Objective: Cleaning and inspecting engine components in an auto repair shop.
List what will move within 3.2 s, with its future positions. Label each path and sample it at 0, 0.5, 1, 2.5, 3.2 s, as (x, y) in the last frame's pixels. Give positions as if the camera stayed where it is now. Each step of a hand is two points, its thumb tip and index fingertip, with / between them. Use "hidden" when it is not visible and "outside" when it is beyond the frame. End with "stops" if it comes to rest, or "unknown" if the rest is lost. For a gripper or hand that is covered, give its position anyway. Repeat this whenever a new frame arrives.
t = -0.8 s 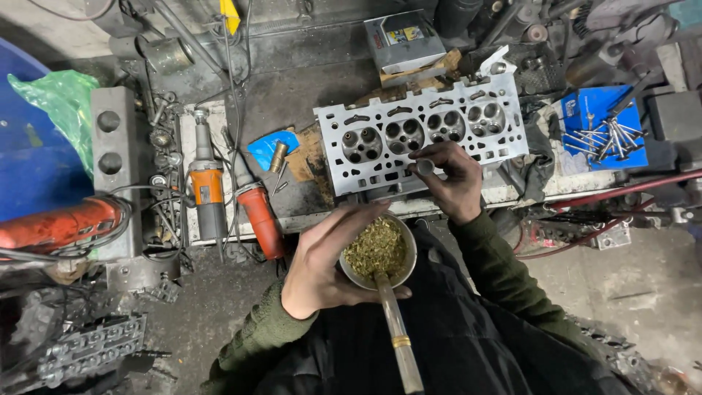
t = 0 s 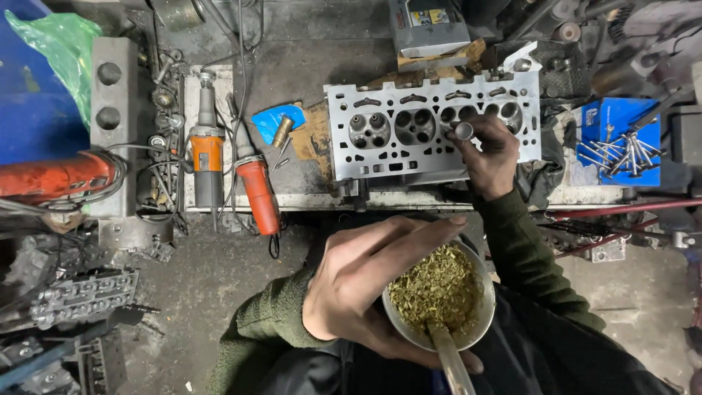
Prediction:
metal mate cup with herbs and straw: (439, 293) (455, 281) (420, 250) (378, 183) (375, 181)
left hand: (456, 365)/(451, 213) (470, 347)/(466, 199) (451, 317)/(425, 182) (409, 209)/(368, 140) (405, 209)/(363, 140)
right hand: (452, 138)/(459, 130) (453, 133)/(457, 125) (457, 132)/(465, 126) (455, 127)/(459, 121) (452, 122)/(452, 117)

